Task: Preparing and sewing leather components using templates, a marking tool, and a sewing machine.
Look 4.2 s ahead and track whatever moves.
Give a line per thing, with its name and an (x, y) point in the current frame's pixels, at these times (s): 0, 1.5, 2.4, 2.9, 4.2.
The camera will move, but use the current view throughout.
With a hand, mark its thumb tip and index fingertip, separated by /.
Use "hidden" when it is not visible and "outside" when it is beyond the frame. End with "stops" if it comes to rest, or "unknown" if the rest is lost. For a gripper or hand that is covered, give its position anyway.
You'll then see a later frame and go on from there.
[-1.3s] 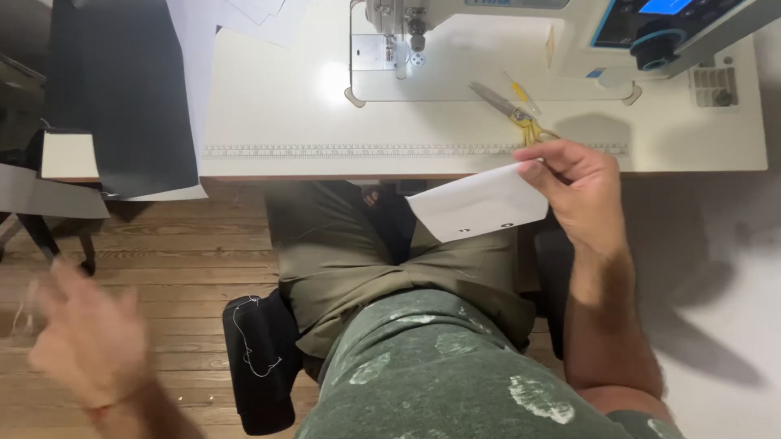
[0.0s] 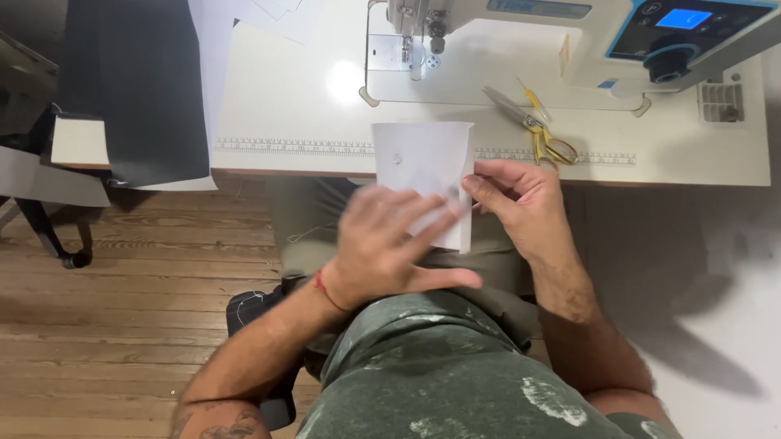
white leather piece with two eyelets: (422, 180) (342, 123) (349, 89) stops
left hand: (480, 272)/(462, 210) (402, 106)/(397, 92) (404, 83)/(408, 58) (405, 78)/(399, 55) (404, 85)/(388, 42)
right hand: (469, 180)/(467, 167) (398, 147)/(399, 139) (400, 129)/(398, 117) (399, 126)/(397, 114) (590, 109)/(615, 80)

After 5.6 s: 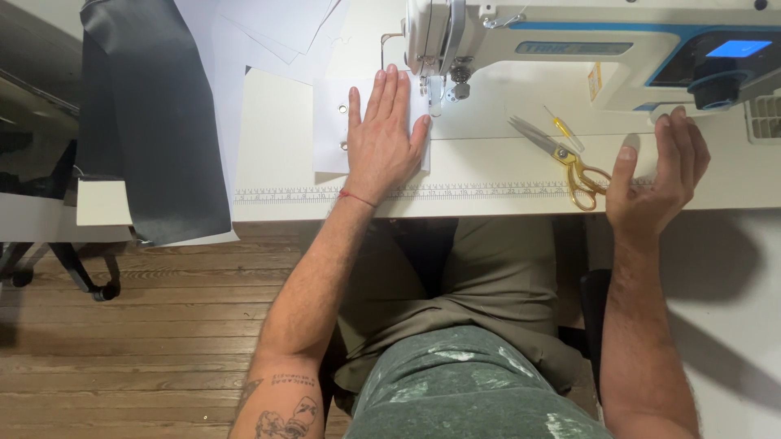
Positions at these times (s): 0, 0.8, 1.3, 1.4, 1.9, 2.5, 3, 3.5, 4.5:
white leather piece with two eyelets: (367, 126) (370, 114) (370, 101) (370, 99) (370, 90) (370, 79) (370, 70) (371, 61) (369, 60)
left hand: (425, 117)/(403, 74) (427, 118)/(405, 64) (423, 124)/(414, 70) (424, 121)/(415, 66) (421, 116)/(412, 65) (412, 102)/(411, 49) (412, 94)/(411, 43) (412, 85)/(409, 45) (410, 87)/(413, 55)
right hand: (633, 148)/(661, 122) (633, 147)/(660, 121) (630, 147)/(658, 120) (631, 147)/(657, 120) (631, 146)/(659, 119) (630, 147)/(659, 120) (631, 148)/(661, 119) (623, 149)/(654, 120) (424, 135)/(427, 98)

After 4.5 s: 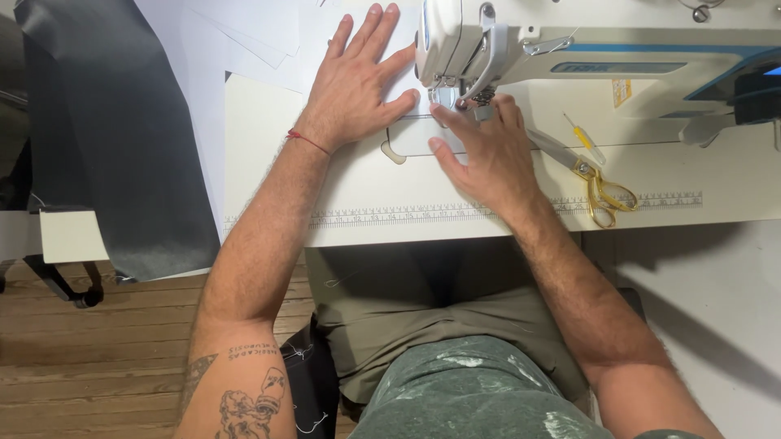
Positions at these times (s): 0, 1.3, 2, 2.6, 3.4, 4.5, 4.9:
white leather piece with two eyelets: (369, 61) (364, 72) (362, 82) (370, 69) (373, 64) stops
left hand: (416, 92)/(418, 52) (426, 113)/(416, 37) (417, 114)/(408, 47) (423, 109)/(420, 42) stops
right hand: (433, 146)/(436, 105) (446, 143)/(438, 109) (445, 148)/(435, 121) (443, 150)/(438, 115) stops

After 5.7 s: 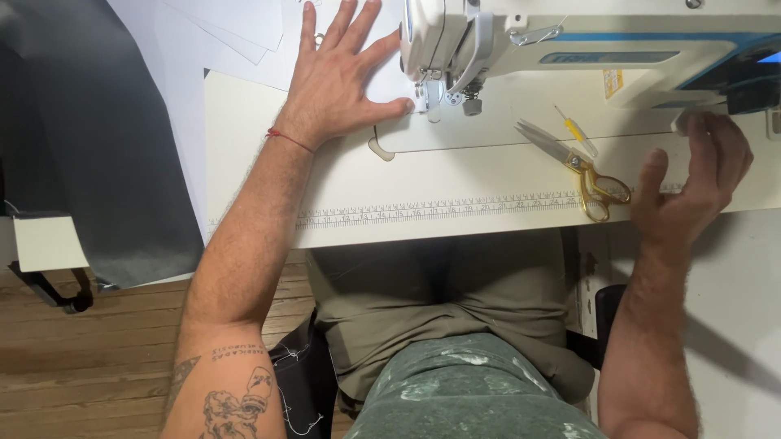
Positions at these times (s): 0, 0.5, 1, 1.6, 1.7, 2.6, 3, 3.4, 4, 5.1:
white leather piece with two eyelets: (356, 56) (356, 53) (352, 48) (355, 51) (353, 51) (353, 51) (331, 73) (349, 143) (345, 158) (345, 168)
gold-handled scissors: (576, 162) (576, 162) (576, 162) (576, 162) (576, 162) (576, 162) (576, 162) (573, 161) (567, 171) (423, 180)
left hand: (411, 104)/(401, 37) (410, 93)/(405, 23) (408, 81)/(404, 7) (410, 88)/(400, 20) (412, 85)/(400, 15) (410, 77)/(399, 10) (413, 79)/(374, 15) (378, 128)/(315, 81) (368, 150)/(301, 109) (344, 125)/(319, 112)
right hand: (661, 150)/(688, 118) (665, 158)/(678, 125) (675, 151)/(664, 130) (661, 147)/(680, 119) (655, 146)/(677, 121) (663, 149)/(684, 121) (626, 177)/(635, 183) (603, 200)/(611, 187) (576, 218)/(588, 204) (432, 179)/(432, 228)

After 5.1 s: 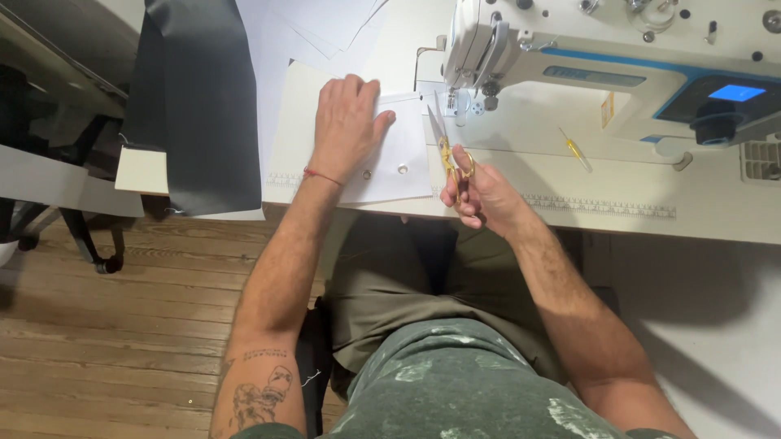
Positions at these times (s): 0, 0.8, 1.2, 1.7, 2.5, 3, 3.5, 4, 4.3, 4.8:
white leather piece with two eyelets: (384, 148) (390, 164) (400, 186) (430, 244) (432, 205) (445, 215) (461, 260) (468, 283) (467, 278) (470, 274)
gold-handled scissors: (447, 156) (497, 163) (524, 167) (537, 194) stops
left hand: (390, 112)/(373, 98) (355, 128)/(372, 102) (368, 149)/(388, 126) (410, 211)/(416, 242) (413, 189)/(409, 163) (432, 194)/(425, 183) (447, 222)/(444, 231) (440, 239)/(449, 244) (443, 234)/(448, 225) (456, 243)/(451, 239)
right hand: (455, 149)/(449, 195) (493, 192)/(511, 193) (540, 184)/(551, 179) (520, 236)/(481, 199) (443, 181)/(454, 170) (494, 167)/(472, 194) (470, 247)/(457, 229) (477, 251)/(474, 241) (474, 243)/(474, 238) (482, 238)/(486, 256)

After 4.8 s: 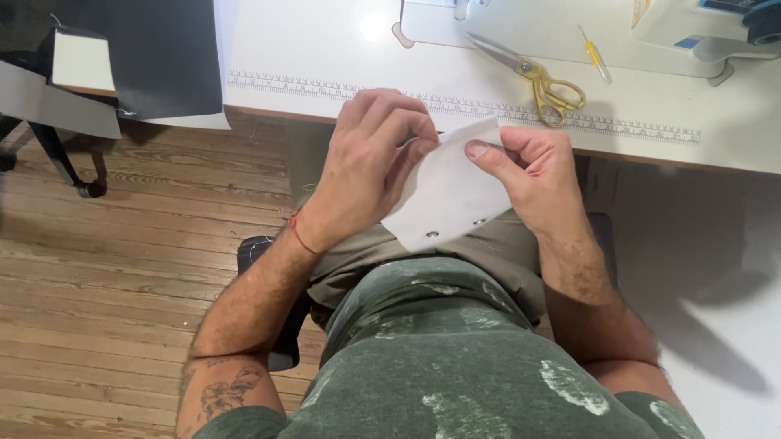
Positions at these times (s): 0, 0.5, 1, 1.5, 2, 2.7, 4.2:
white leather piece with two eyelets: (449, 184) (450, 165) (450, 174) (450, 172) (454, 175) (457, 178) (471, 171)
yellow seam ripper: (593, 54) (593, 54) (593, 54) (593, 54) (593, 54) (617, 40) (688, 84)
left hand: (431, 140)/(428, 139) (401, 123)/(399, 107) (426, 135)/(425, 139) (439, 138)/(441, 135) (457, 171)/(444, 151) (431, 163)/(450, 159) (454, 158)/(467, 165)
right hand: (468, 145)/(471, 167) (485, 139)/(474, 131) (470, 143)/(471, 156) (475, 146)/(475, 150) (466, 149)/(468, 146) (623, 49)/(620, 44) (681, 99)/(658, 81)

